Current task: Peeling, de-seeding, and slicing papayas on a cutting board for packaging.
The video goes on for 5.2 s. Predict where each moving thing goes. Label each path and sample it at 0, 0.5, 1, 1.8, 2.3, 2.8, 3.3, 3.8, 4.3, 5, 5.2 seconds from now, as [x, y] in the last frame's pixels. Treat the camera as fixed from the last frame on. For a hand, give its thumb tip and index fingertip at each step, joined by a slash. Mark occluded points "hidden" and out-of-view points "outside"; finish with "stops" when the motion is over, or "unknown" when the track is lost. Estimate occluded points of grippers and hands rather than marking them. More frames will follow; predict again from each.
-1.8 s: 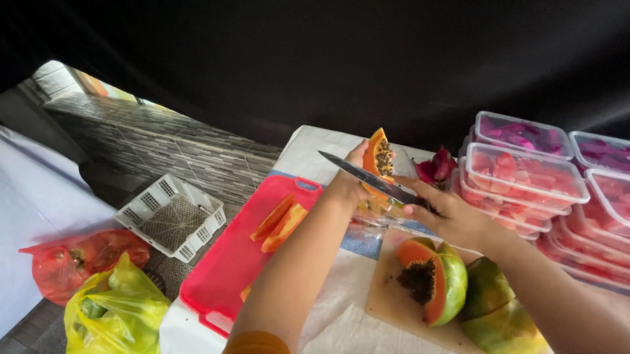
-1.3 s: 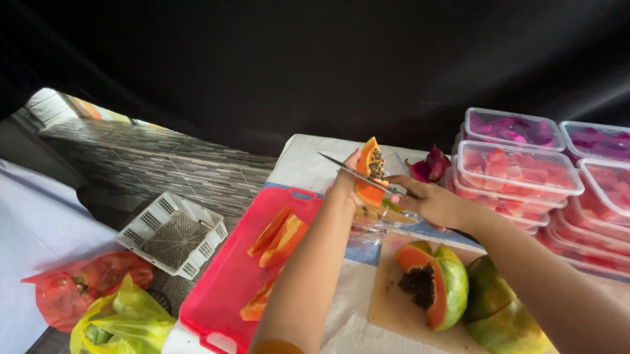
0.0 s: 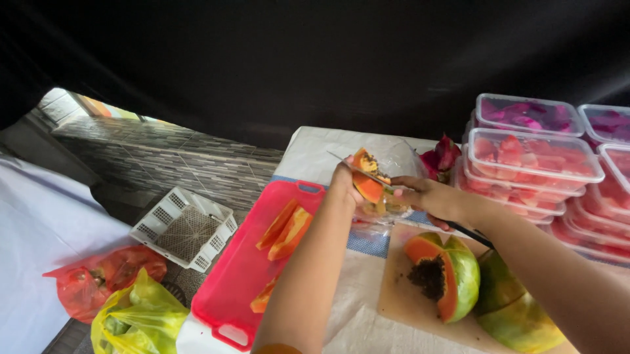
black-handled kitchen knife: [404, 192] [399, 184] [398, 180] [425, 178] [425, 169] [428, 154] [387, 205] [404, 188] [406, 166] [370, 228] [374, 221]
papaya wedge: [367, 177] [372, 180] [376, 190] [375, 175] [369, 186] [388, 147] [371, 175] [384, 185] [338, 188] [356, 180] [360, 178]
left hand: [355, 156]/[373, 163] [359, 156]/[374, 165] [371, 170]/[380, 174] [382, 151]/[385, 162] [379, 156]/[397, 171] [331, 145]/[364, 153] [362, 143]/[366, 162] [381, 146]/[379, 157] [327, 158]/[340, 172] [343, 150]/[354, 159] [347, 151]/[354, 156]
right hand: [395, 193]/[390, 185] [405, 186]/[398, 178] [394, 188]/[396, 175] [412, 159]/[410, 156] [417, 157]/[405, 150] [426, 148]/[422, 127] [383, 219]/[377, 176] [399, 188]/[397, 172] [398, 180]/[389, 163] [370, 239]/[365, 198] [375, 239]/[368, 194]

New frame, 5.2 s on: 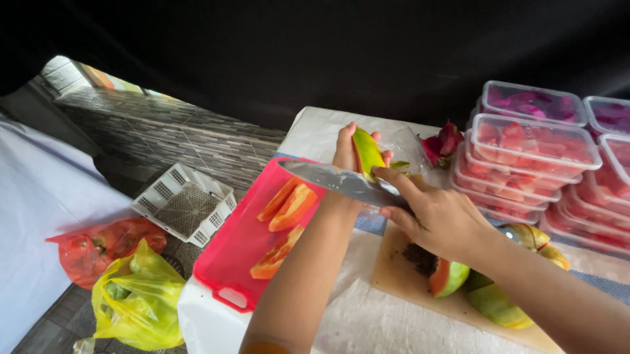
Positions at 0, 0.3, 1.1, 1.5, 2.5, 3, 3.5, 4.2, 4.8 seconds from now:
black-handled kitchen knife: [382, 193] [387, 183] [389, 155] [393, 115] [373, 217] [377, 201] [379, 196] [377, 169] [381, 132]
papaya wedge: [367, 155] [375, 166] [390, 192] [355, 179] [359, 171] [366, 165] [370, 179] [379, 195] [369, 192]
left hand: [357, 127]/[362, 134] [362, 126]/[366, 132] [381, 135]/[403, 148] [348, 140]/[363, 152] [355, 140]/[363, 151] [366, 143]/[372, 154] [367, 141]/[373, 147] [366, 151]/[383, 157] [364, 155]/[379, 167]
right hand: [382, 209]/[377, 167] [386, 200]/[382, 161] [392, 169]/[385, 135] [403, 139]/[395, 105] [373, 235]/[371, 180] [383, 225]/[383, 179] [380, 214]/[381, 169] [381, 191]/[388, 155] [382, 152]/[394, 139]

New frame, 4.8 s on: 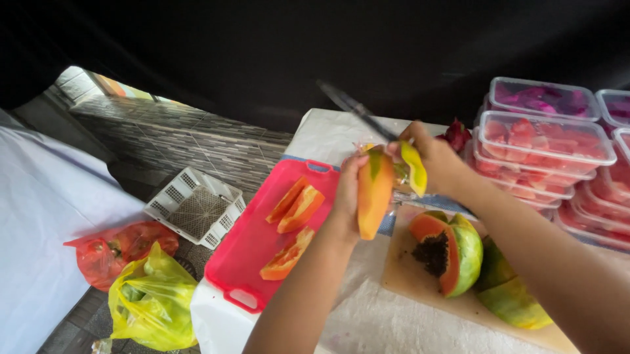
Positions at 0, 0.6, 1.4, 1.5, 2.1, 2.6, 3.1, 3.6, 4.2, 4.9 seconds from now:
black-handled kitchen knife: [386, 133] [426, 117] [385, 195] [387, 191] [386, 167] [413, 145] [416, 148] [509, 163] outside outside
papaya wedge: [374, 193] [344, 193] [377, 193] [379, 194] [392, 208] [328, 197] [264, 244] [269, 241] stops
papaya wedge: [425, 224] [425, 224] [425, 224] [425, 224] [425, 224] [425, 224] [425, 224] [425, 224] [412, 222] [382, 203]
left hand: [370, 156]/[385, 168] [333, 159]/[354, 171] [356, 140]/[386, 151] [361, 148]/[376, 147] [383, 150]/[404, 151] [329, 158]/[343, 167] [278, 223]/[257, 207] [427, 240]/[433, 198] [420, 238]/[425, 216] [383, 202]/[384, 190]
right hand: [388, 152]/[400, 140] [423, 134]/[408, 107] [391, 214]/[384, 171] [394, 211]/[390, 167] [399, 189]/[398, 152] [405, 139]/[406, 148] [402, 131]/[406, 151] [496, 161]/[493, 174] outside outside

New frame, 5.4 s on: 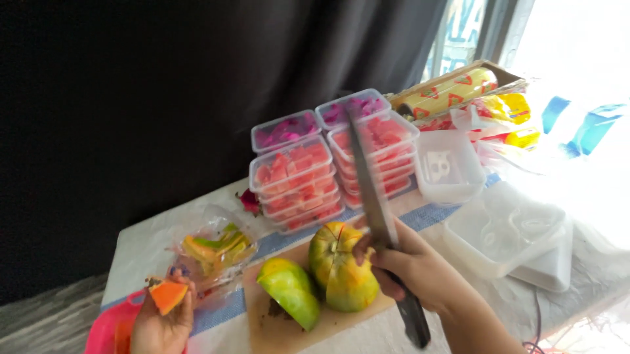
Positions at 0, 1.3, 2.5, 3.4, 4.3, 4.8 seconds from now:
black-handled kitchen knife: [382, 228] [188, 254] [198, 210] [208, 216] [182, 284] [180, 281]
papaya wedge: [167, 294] [190, 232] [205, 235] [197, 255] [184, 251] [188, 249]
left hand: [154, 285]/[171, 273] [169, 219]/[183, 217] [196, 225]/[210, 222] [186, 232]/[202, 221] [166, 227]/[170, 246] [164, 222]/[154, 222]
right hand: [373, 259]/[354, 225] [203, 259]/[187, 246] [206, 221]/[200, 205] [196, 217]/[194, 219] [189, 299]/[168, 259] [190, 300]/[179, 265]

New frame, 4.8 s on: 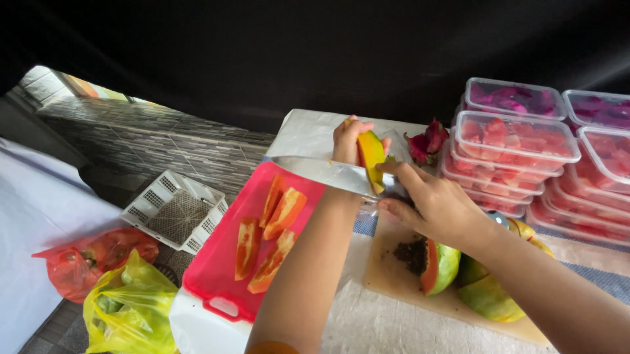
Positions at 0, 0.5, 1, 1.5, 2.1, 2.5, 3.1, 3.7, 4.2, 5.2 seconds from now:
black-handled kitchen knife: [376, 183] [374, 181] [378, 169] [385, 145] [392, 101] [347, 150] [361, 193] [374, 179] [376, 162] [372, 152]
papaya wedge: [370, 159] [366, 152] [376, 162] [382, 180] [334, 174] [306, 180] [341, 181] [356, 189] [359, 187] [350, 194]
long strip of papaya peel: hidden hidden [387, 162] [418, 176] [383, 170] [377, 208] stops
left hand: [373, 125]/[353, 120] [354, 115]/[362, 117] [366, 123]/[373, 122] [382, 131]/[393, 135] [333, 139]/[344, 145] [329, 144]/[336, 154] [346, 144]/[345, 157] [348, 137]/[365, 139] [357, 138]/[373, 137] [375, 185]/[373, 146]
right hand: [378, 204]/[380, 170] [382, 201]/[376, 158] [393, 191]/[391, 154] [390, 163]/[394, 139] [393, 107]/[400, 102] [353, 166]/[346, 139] [372, 212]/[366, 170] [380, 199]/[376, 159] [381, 179]/[376, 143] [384, 168]/[369, 142]

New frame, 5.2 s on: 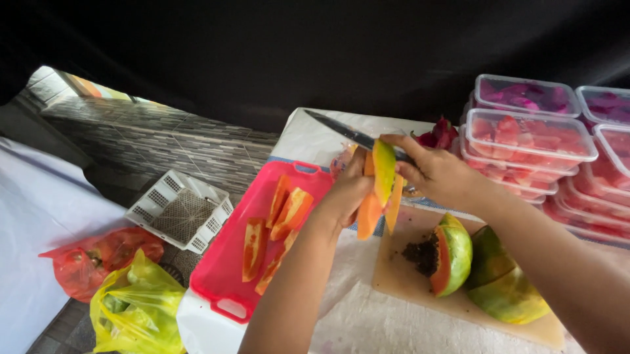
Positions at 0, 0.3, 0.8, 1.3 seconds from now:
black-handled kitchen knife: [386, 149] [400, 114] [411, 116] [503, 158]
papaya wedge: [372, 195] [312, 169] [280, 184] [289, 184]
long strip of papaya peel: [394, 203] [394, 203] [394, 203] [405, 186]
left hand: [388, 183]/[385, 143] [334, 161]/[325, 134] [283, 183]/[270, 170] [407, 212]/[383, 204]
right hand: [398, 166]/[382, 139] [406, 136]/[409, 110] [413, 134]/[381, 121] [492, 168]/[506, 119]

